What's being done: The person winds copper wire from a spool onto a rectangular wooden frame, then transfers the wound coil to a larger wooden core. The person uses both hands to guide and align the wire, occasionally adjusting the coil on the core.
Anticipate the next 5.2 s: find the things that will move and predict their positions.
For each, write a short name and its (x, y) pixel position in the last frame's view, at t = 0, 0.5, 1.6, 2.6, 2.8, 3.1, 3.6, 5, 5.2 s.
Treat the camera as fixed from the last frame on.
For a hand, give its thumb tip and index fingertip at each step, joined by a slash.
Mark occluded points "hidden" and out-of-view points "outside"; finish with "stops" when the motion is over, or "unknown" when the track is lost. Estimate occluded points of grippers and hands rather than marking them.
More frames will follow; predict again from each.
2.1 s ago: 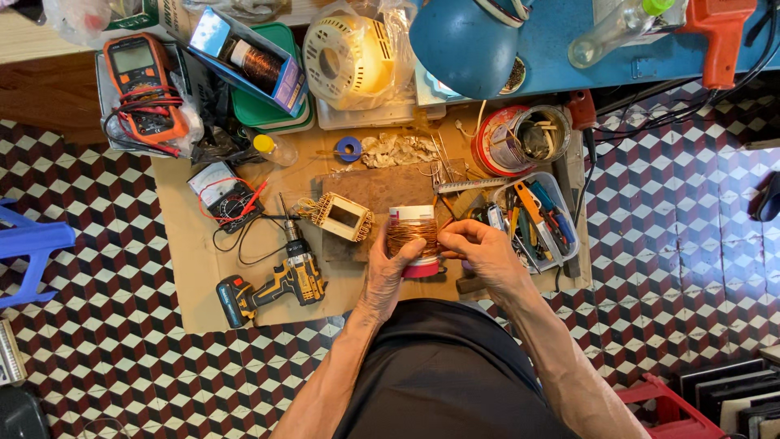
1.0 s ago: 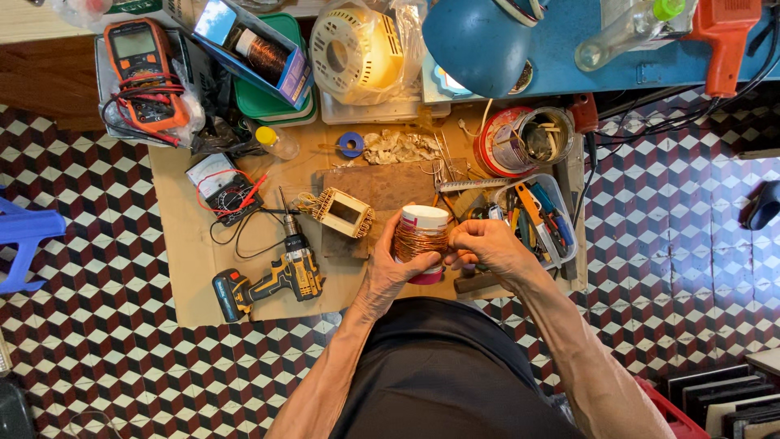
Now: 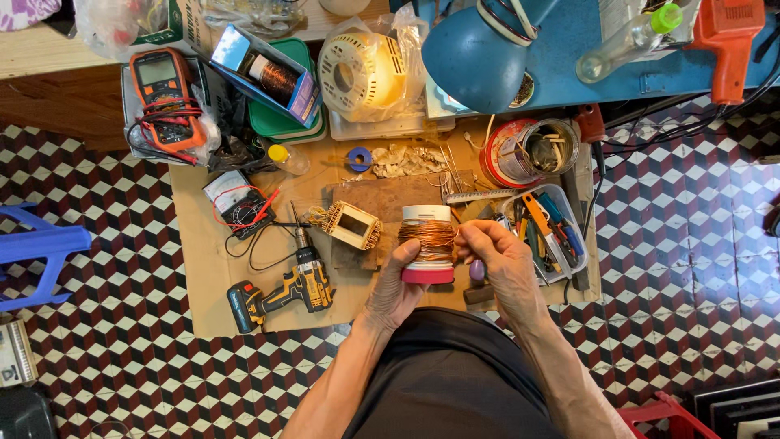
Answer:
white copper-wire spool with pink cap: (428, 243) (431, 243) (433, 242) (424, 231) (418, 228) (418, 230) (419, 229) (427, 245) (430, 245)
left hand: (412, 242)/(430, 233) (428, 248)/(425, 216) (423, 234)/(438, 220) (429, 249)/(412, 208) (424, 245)/(405, 207) (419, 238)/(406, 208) (426, 241)/(403, 207) (424, 230)/(424, 222) (427, 230)/(428, 224)
right hand: (472, 231)/(459, 231) (479, 221)/(472, 222) (477, 223)/(472, 220) (459, 234)/(455, 229) (456, 236)/(453, 229) (453, 233)/(449, 231) (450, 225)/(449, 228) (459, 240)/(456, 226) (460, 243)/(458, 229)

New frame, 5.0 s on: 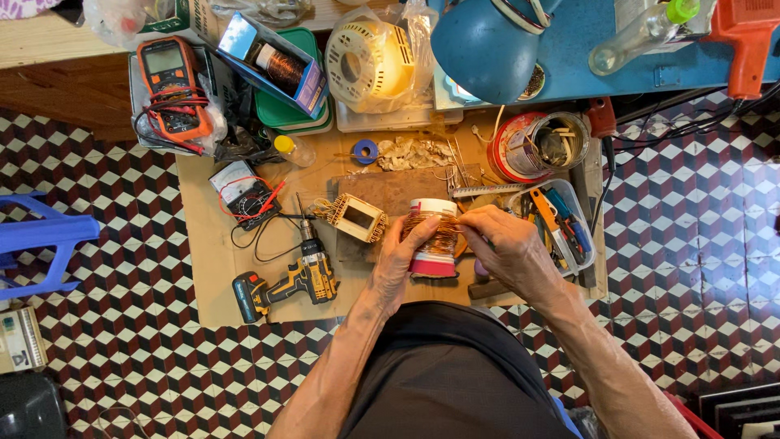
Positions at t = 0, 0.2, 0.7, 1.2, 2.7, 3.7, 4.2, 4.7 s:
white copper-wire spool with pink cap: (433, 238) (435, 238) (443, 238) (444, 239) (451, 241) (449, 243) (440, 242) (438, 242)
left hand: (430, 222)/(430, 215) (433, 222)/(434, 217) (437, 219)/(444, 218) (436, 218)/(448, 219) (446, 224)/(451, 217) (456, 234)/(438, 212) (439, 228)/(433, 212) (434, 233)/(429, 212)
right hand: (465, 233)/(463, 219) (466, 237)/(464, 222) (470, 234)/(474, 225) (473, 232)/(476, 218) (478, 253)/(480, 234) (483, 218)/(485, 223) (485, 225)/(479, 224) (472, 232)/(465, 230)

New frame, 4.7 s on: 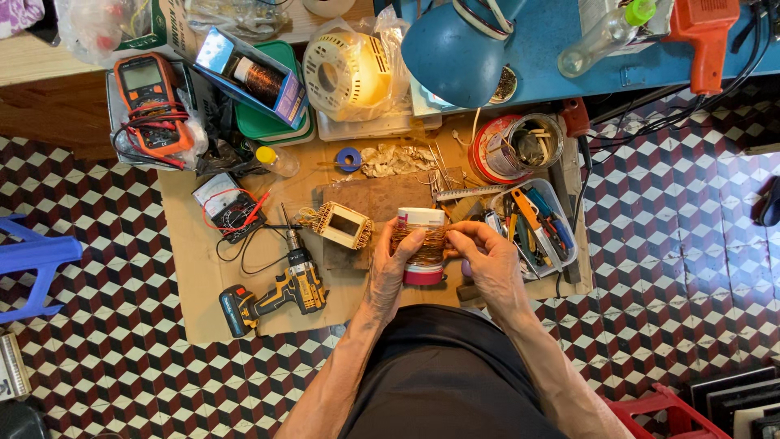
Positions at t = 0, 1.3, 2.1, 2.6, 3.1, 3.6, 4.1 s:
left hand: (416, 236)/(412, 216) (415, 239)/(411, 215) (394, 230)/(419, 228) (394, 231)/(413, 224) (397, 233)/(418, 230) (413, 243)/(422, 233) (401, 237)/(423, 233)
right hand: (454, 234)/(448, 232) (458, 236)/(451, 241) (442, 241)/(442, 231) (437, 248)/(434, 232) (442, 253)/(434, 237) (450, 260)/(444, 244) (454, 243)/(447, 234)

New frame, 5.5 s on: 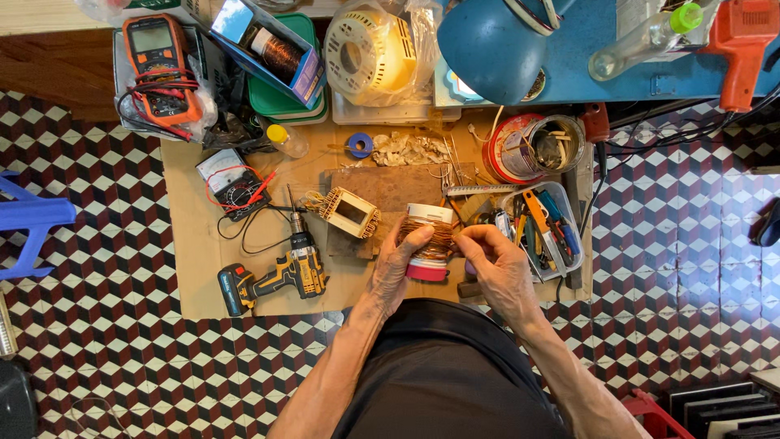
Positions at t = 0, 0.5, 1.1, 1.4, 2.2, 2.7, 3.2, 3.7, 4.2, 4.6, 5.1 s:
white copper-wire spool with pink cap: (428, 241) (429, 243) (422, 241) (422, 244) (421, 244) (411, 242) (417, 237) (414, 236) (417, 240) stops
left hand: (425, 230)/(430, 212) (437, 252)/(425, 208) (440, 256)/(417, 203) (440, 260)/(421, 206) (440, 258)/(419, 207) (411, 236)/(415, 218) (423, 234)/(415, 213) (424, 232)/(411, 212) (427, 234)/(414, 217) (424, 232)/(418, 219) (427, 232)/(423, 219)
right hand: (463, 238)/(459, 235) (462, 242)/(455, 248) (454, 240)/(451, 246) (457, 243)/(444, 228) (452, 240)/(441, 231) (444, 233)/(437, 230) (443, 229)/(439, 222) (436, 229)/(437, 218) (438, 233)/(434, 214) (439, 234)/(436, 218) (445, 238)/(446, 222)

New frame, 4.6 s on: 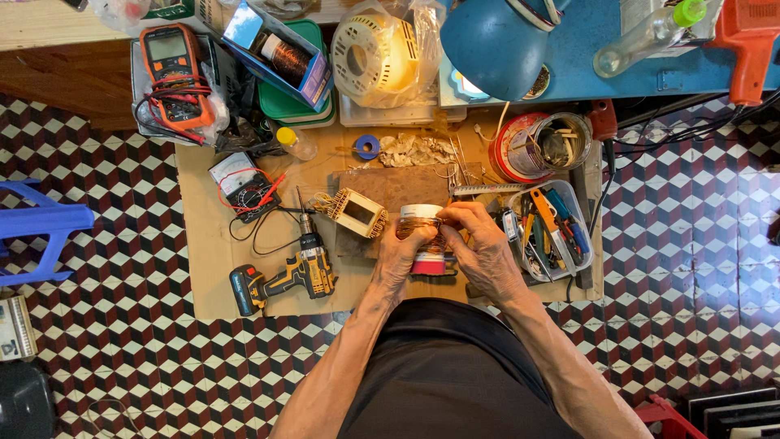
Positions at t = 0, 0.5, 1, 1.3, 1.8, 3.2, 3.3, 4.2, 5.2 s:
white copper-wire spool with pink cap: (423, 239) (427, 237) (431, 232) (427, 229) (426, 233) (427, 231) (427, 231) (429, 238) (427, 187)
left hand: (430, 230)/(425, 217) (434, 230)/(430, 218) (434, 221)/(437, 213) (426, 221)/(426, 203) (414, 217)/(420, 204) (427, 218)/(417, 197) (427, 220)/(417, 198) (446, 228)/(418, 202) (405, 180)/(437, 197)
right hand: (446, 231)/(442, 216) (452, 235)/(452, 219) (466, 247)/(452, 224) (481, 229)/(483, 198) (458, 224)/(451, 216) (453, 220)/(452, 222) (453, 220)/(451, 223) (452, 223)/(449, 228) (413, 201)/(440, 161)

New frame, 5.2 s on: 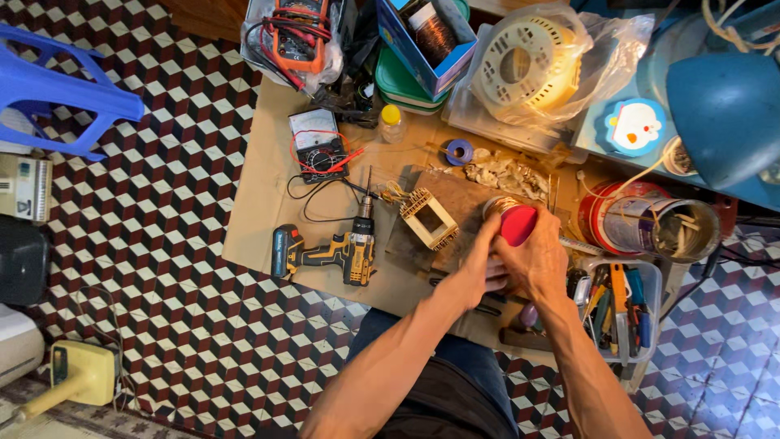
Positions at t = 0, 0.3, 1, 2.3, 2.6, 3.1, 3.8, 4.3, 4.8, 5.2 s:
rectangular coil frame with copper winding: (428, 219) (428, 219) (428, 226) (365, 233) (354, 247) (368, 243) (368, 232) (390, 218) (498, 243) (502, 241)
open metal can with scraps: (664, 228) (664, 228) (664, 228) (488, 259) (492, 251) (492, 251) (492, 251) (492, 251) hidden hidden
brown wooden board: (463, 226) (463, 226) (463, 226) (463, 226) (463, 226) (463, 226) (438, 229) (465, 280) (513, 277) (513, 277)
left hand: (499, 208)/(519, 235) (435, 240)/(393, 238) (441, 211)/(409, 188) (361, 242)/(356, 216) (348, 252)/(343, 222) (364, 252)/(359, 225) (356, 235)/(356, 217) (378, 219)/(381, 197) (495, 250)/(482, 216) (494, 240)/(489, 226)
right hand: (494, 231)/(538, 199) (493, 236)/(544, 195) (618, 307)/(628, 300) (505, 262)/(507, 266) (486, 276)/(479, 285) (420, 236)/(409, 246) (423, 257)/(425, 250) (508, 314)/(502, 303) (562, 271)/(575, 249) (578, 280)/(565, 266)

